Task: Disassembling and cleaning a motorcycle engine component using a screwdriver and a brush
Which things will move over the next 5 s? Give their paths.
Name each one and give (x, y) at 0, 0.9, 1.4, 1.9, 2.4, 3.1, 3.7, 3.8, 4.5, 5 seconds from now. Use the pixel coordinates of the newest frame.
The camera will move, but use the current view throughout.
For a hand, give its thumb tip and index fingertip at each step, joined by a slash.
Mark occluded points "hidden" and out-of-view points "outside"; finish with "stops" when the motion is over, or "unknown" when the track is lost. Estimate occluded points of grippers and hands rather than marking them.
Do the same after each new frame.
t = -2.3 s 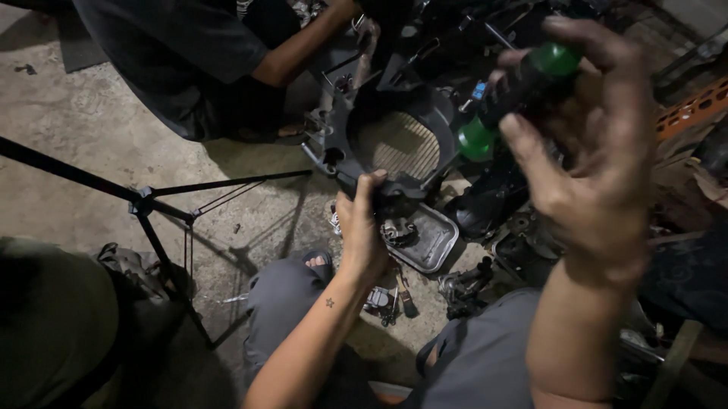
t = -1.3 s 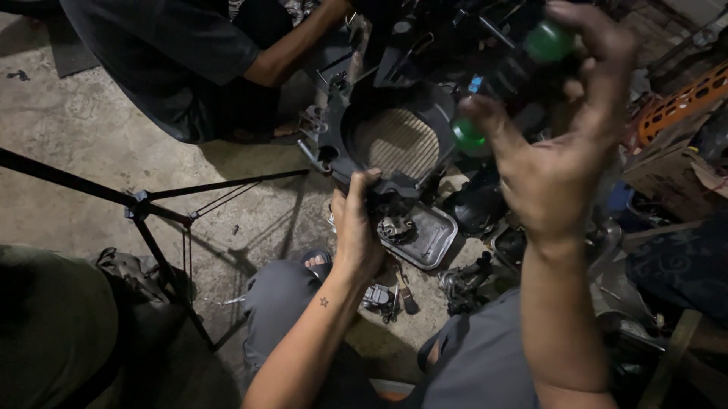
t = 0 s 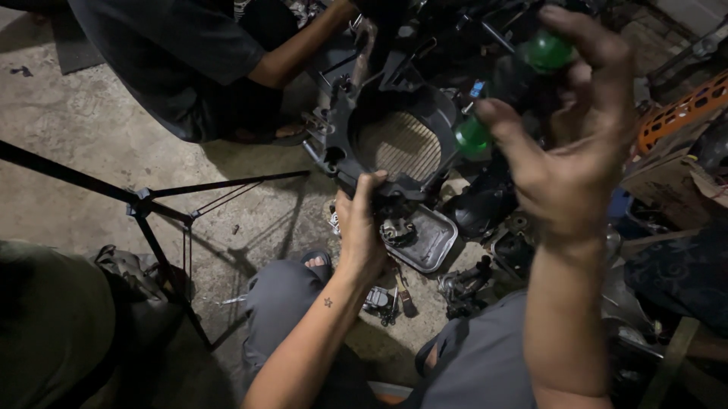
green and black screwdriver: (505, 102) (513, 98) (518, 97) (520, 101) (520, 107) (531, 110) (520, 99) (527, 101) (511, 90) (514, 91)
left hand: (369, 173)/(379, 177) (374, 175)/(384, 175) (377, 175)/(387, 178) (378, 174)/(394, 177) (382, 177)/(394, 180) (379, 175)/(392, 177) stops
right hand: (489, 95)/(562, 22) (512, 89)/(577, 18) (523, 82)/(567, 19) (519, 94)/(573, 28) (505, 98)/(576, 25) (522, 98)/(582, 24) (516, 106)/(586, 11) (538, 104)/(583, 15) (509, 101)/(562, 18) (532, 94)/(566, 11)

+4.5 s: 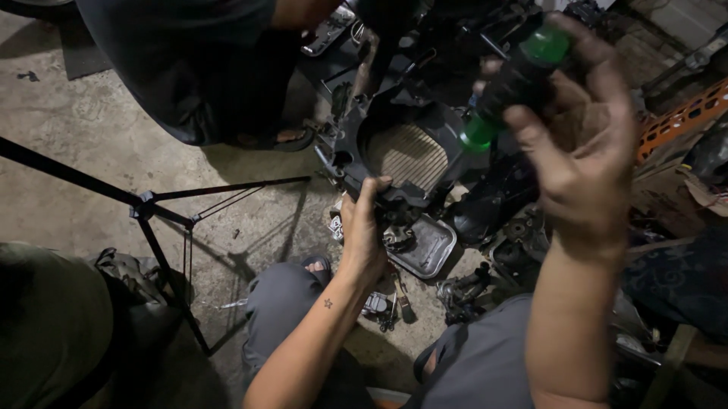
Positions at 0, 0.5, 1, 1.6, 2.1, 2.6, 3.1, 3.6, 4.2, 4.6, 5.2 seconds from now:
radiator with black fan housing: (399, 150) (400, 148) (407, 152) (399, 149) (406, 154) (404, 159) (381, 162) (336, 144) (345, 147) (356, 150) (391, 153)
green and black screwdriver: (507, 98) (502, 101) (558, 103) (447, 201) (450, 207) (447, 213) (507, 186) (444, 242) (441, 268) (431, 259) (419, 256)
curved black plastic shroud cover: (379, 178) (379, 177) (383, 179) (375, 178) (383, 183) (381, 187) (360, 189) (301, 172) (313, 179) (327, 184) (355, 193)
left hand: (373, 178)/(390, 181) (371, 177)/(388, 182) (376, 178)/(395, 182) (392, 177)/(377, 178) (399, 179)/(382, 181) (399, 185)/(383, 184) (368, 182)/(365, 189) (314, 180)/(314, 183) (319, 181)/(324, 184) (334, 188)/(333, 190) (361, 197)/(359, 196)
right hand: (505, 108)/(555, 31) (527, 101)/(559, 24) (598, 95)/(596, 53) (426, 199)/(428, 193) (432, 211)/(437, 200) (434, 213)/(439, 206) (472, 184)/(481, 177) (436, 246)/(441, 241) (432, 250)/(438, 251) (430, 257)/(436, 247) (503, 174)/(505, 170)

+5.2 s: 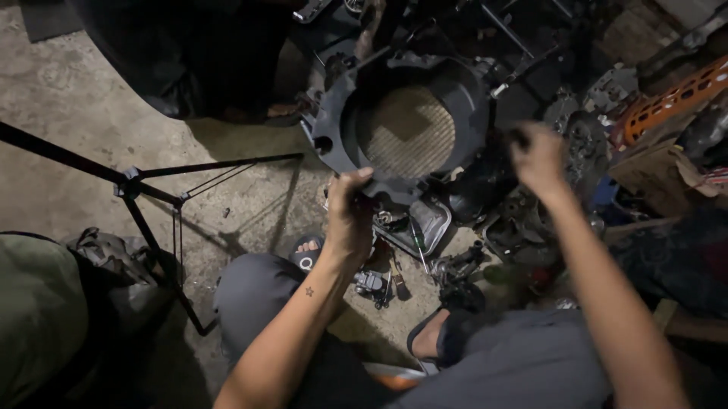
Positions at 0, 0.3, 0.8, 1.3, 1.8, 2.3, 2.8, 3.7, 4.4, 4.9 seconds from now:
radiator with black fan housing: (405, 128) (434, 130) (439, 124) (436, 124) (429, 125) (410, 129) (409, 126) (427, 133) (457, 132) (480, 136)
curved black plastic shroud cover: (366, 170) (399, 170) (410, 161) (415, 158) (444, 149) (499, 129) (603, 125) (418, 244) (417, 233) (417, 233)
left hand: (372, 174)/(369, 174) (394, 176)/(386, 174) (401, 173)/(393, 169) (380, 175)/(390, 174) (383, 165)/(387, 152) (361, 159)/(371, 160) (353, 165)/(348, 157) (342, 152)/(357, 126) (367, 144)/(361, 116) (384, 143)/(383, 118)
right hand: (506, 153)/(508, 148) (450, 214)/(478, 158) (438, 207)/(451, 180) (443, 200)/(455, 178) (458, 196)/(473, 178) (511, 185)/(535, 162) (633, 146)/(631, 144) (439, 245)/(433, 244) (434, 272)/(433, 274) (507, 275)/(500, 291)

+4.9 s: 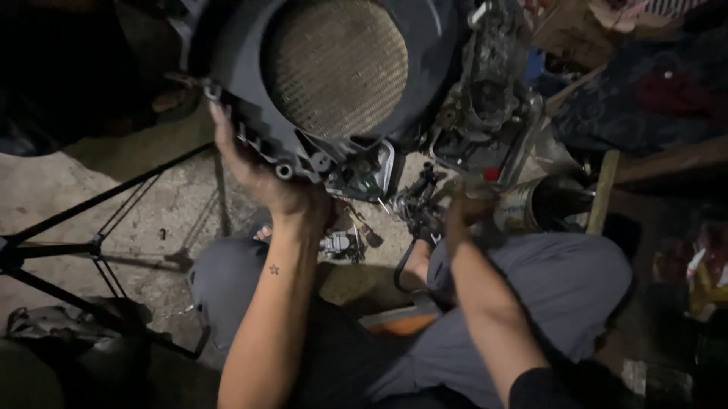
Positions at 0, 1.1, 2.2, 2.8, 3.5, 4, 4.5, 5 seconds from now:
radiator with black fan housing: (336, 74) (346, 147) (362, 147) (330, 140) (312, 122) (309, 109) (299, 120) (309, 112)
plastic bottle with red cap: (466, 185) (374, 102) (223, 215) (347, 171) (470, 171) (454, 198) (427, 201) (427, 201)
paintbrush with red-tipped handle: (362, 226) (362, 226) (362, 226) (362, 226) (362, 226) (362, 226) (355, 216) (349, 206)
left hand: (219, 127)/(212, 95) (260, 155)/(277, 130) (288, 152)/(308, 140) (257, 149)/(271, 188) (218, 141)/(239, 123) (211, 146)/(228, 127) (202, 158)/(220, 137) (206, 151)/(228, 132)
right hand: (462, 191)/(462, 207) (432, 124)/(419, 52) (476, 176)/(410, 109) (492, 155)/(494, 92) (483, 155)/(494, 140) (475, 186)/(511, 181) (365, 228)/(371, 213) (367, 206)/(379, 198)

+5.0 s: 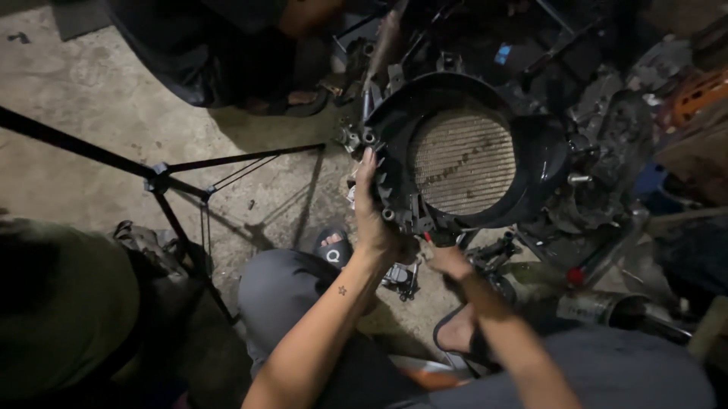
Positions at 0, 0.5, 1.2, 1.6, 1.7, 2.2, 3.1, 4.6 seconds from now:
radiator with black fan housing: (457, 159) (482, 177) (489, 214) (489, 219) (491, 217) (497, 217) (504, 217) (467, 196)
paintbrush with red-tipped handle: (427, 247) (724, 135) (578, 167) (556, 194) (583, 190) (596, 183) (594, 201) (606, 208)
left hand: (362, 161)/(377, 150) (397, 163)/(411, 144) (428, 185)/(442, 195) (443, 192)/(454, 204) (442, 191)/(453, 205) (440, 184)/(452, 200) (447, 183)/(457, 197) (443, 179)/(435, 210)
right hand: (435, 252)/(448, 249) (668, 154)/(678, 150) (519, 168)/(539, 168) (502, 190)/(517, 194) (515, 189)/(530, 193) (530, 191)/(539, 188) (527, 202)/(540, 192) (505, 201)/(501, 197)

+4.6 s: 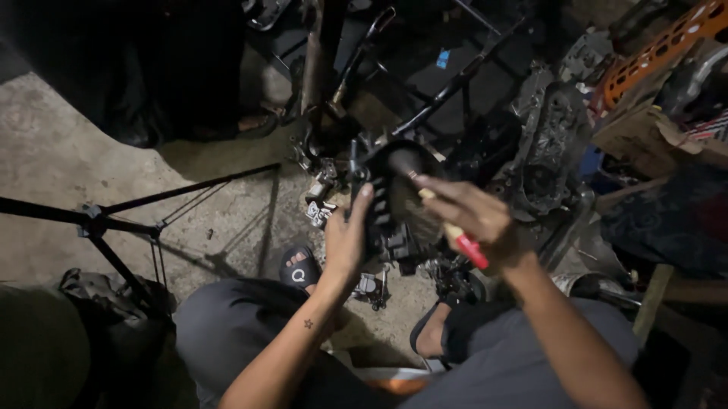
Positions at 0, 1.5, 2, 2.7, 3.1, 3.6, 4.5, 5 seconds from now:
radiator with black fan housing: (400, 202) (383, 194) (384, 195) (383, 192) (385, 193) (391, 198) (392, 198) (384, 200)
paintbrush with red-tipped handle: (441, 214) (459, 189) (470, 188) (460, 186) (463, 177) (448, 191) (442, 201) (444, 203)
left hand: (371, 189)/(375, 219) (346, 190)/(350, 205) (330, 193)/(349, 203) (338, 196)/(346, 200) (355, 209)/(346, 203) (371, 221)/(358, 212) (368, 216)/(356, 210) (361, 200)/(353, 207)
right hand: (431, 203)/(427, 199) (439, 182)/(445, 192) (445, 183)/(446, 183) (442, 179)/(440, 180) (437, 181)/(445, 185) (426, 194)/(442, 195) (414, 217)/(431, 220) (426, 208)/(430, 206)

